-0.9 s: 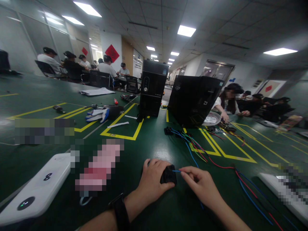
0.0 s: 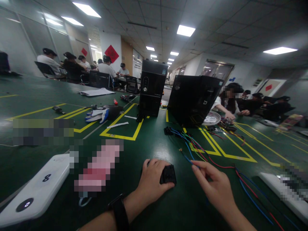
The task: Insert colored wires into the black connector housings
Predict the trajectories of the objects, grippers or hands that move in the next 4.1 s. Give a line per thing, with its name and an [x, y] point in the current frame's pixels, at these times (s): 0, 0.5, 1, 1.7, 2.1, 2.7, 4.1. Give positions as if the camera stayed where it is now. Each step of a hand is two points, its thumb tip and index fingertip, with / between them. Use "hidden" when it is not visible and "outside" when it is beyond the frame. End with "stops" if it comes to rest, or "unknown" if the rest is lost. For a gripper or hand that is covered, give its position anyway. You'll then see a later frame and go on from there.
blue wire: [191, 162] [218, 147] [183, 130] hidden hidden hidden hidden
black connector block with blue and green wires: [169, 131] [169, 131] [169, 131] [167, 130] [167, 130] [167, 130] [162, 126]
left hand: [173, 185]/[171, 168] [172, 185]/[171, 168] [171, 180]/[166, 158] [170, 179]/[167, 160] [170, 179]/[167, 160] [169, 180]/[167, 160] [166, 183]/[160, 151]
right hand: [195, 168]/[192, 164] [215, 149]/[221, 136] [177, 126]/[177, 127] [169, 127]/[170, 125] unknown

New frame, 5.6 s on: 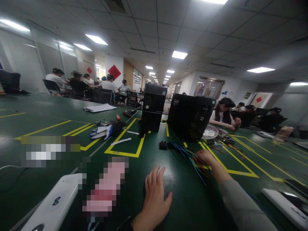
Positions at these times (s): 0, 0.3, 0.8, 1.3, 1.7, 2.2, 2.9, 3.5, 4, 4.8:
black connector housing with red wires: hidden hidden hidden hidden hidden [196, 155] [166, 183] [167, 188] stops
left hand: [167, 192]/[164, 170] [167, 193]/[165, 171] [168, 193]/[165, 171] [167, 193]/[166, 172] [167, 193]/[166, 172] [167, 193]/[166, 172] [170, 188]/[164, 166] [169, 194]/[173, 176] [171, 195]/[170, 174] [171, 196]/[170, 173]
right hand: [196, 148]/[195, 148] [199, 149]/[199, 149] [197, 153]/[197, 153] [193, 151]/[193, 153] [192, 155]/[192, 157] [194, 147]/[194, 147] [180, 183]/[174, 185] [192, 148]/[192, 146] [198, 142]/[197, 141] [175, 181]/[170, 181]

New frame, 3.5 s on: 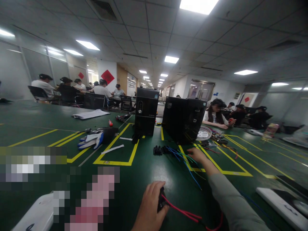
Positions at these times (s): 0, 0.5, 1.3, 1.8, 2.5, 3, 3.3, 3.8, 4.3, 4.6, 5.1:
black connector housing with red wires: [161, 198] [161, 198] [162, 197] [162, 198] [161, 198] [158, 200] [157, 206] [155, 206] [158, 203] [159, 202] [161, 203]
left hand: [163, 204]/[166, 184] [165, 206]/[164, 182] [165, 206]/[163, 181] [165, 206]/[163, 180] [165, 206]/[162, 180] [163, 206]/[163, 181] [161, 214]/[160, 180] [142, 187]/[132, 172] [151, 209]/[155, 181] [161, 218]/[157, 191] [163, 215]/[161, 195]
right hand: [187, 151]/[187, 149] [191, 145]/[191, 144] [169, 189]/[163, 190] [170, 190]/[164, 193] [169, 197]/[166, 205] [165, 208]/[162, 203] [162, 207]/[161, 205] [160, 201]/[161, 203] [167, 194]/[163, 192] [169, 200]/[163, 200] [170, 197]/[165, 200]

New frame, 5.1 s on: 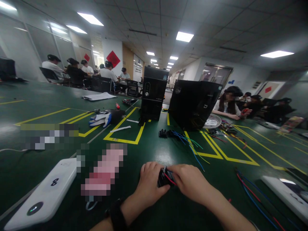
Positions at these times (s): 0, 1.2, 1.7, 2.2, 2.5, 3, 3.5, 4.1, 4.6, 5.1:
left hand: [166, 186]/[165, 171] [169, 183]/[169, 171] [171, 186]/[169, 173] stops
right hand: [174, 173]/[169, 175] [175, 180]/[172, 175] [175, 181]/[171, 186] [179, 178]/[174, 178] [176, 182]/[172, 184] [179, 181]/[174, 182] [178, 182]/[174, 187] [176, 183]/[169, 170] [176, 184]/[169, 171] [176, 182]/[176, 189]

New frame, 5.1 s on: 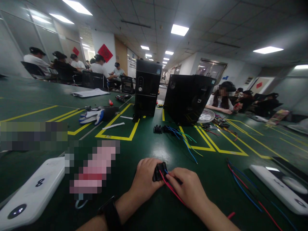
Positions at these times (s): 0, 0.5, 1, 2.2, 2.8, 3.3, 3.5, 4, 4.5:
blue wire: [168, 173] [170, 172] [169, 172] [168, 173] [172, 172] [168, 176] [170, 177] [189, 151] [177, 133]
right hand: [169, 175]/[170, 182] [171, 173]/[171, 179] [172, 174]/[173, 182] [169, 177]/[168, 180] [175, 175]/[173, 176] [171, 183]/[170, 187] [175, 179]/[173, 184] [190, 159]/[187, 154] [171, 123]/[170, 123]

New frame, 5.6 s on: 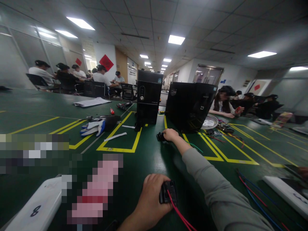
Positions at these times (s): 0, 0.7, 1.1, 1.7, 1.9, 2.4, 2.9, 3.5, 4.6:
black connector block with blue and green wires: [162, 137] [162, 136] [162, 136] [162, 135] [162, 135] [177, 139] stops
right hand: [163, 135]/[164, 133] [163, 133]/[164, 132] [164, 134]/[166, 133] [163, 134]/[165, 132] [163, 134]/[164, 132] [179, 138]/[179, 136] [185, 147]/[193, 134] [205, 153]/[207, 140] [180, 205]/[175, 203]

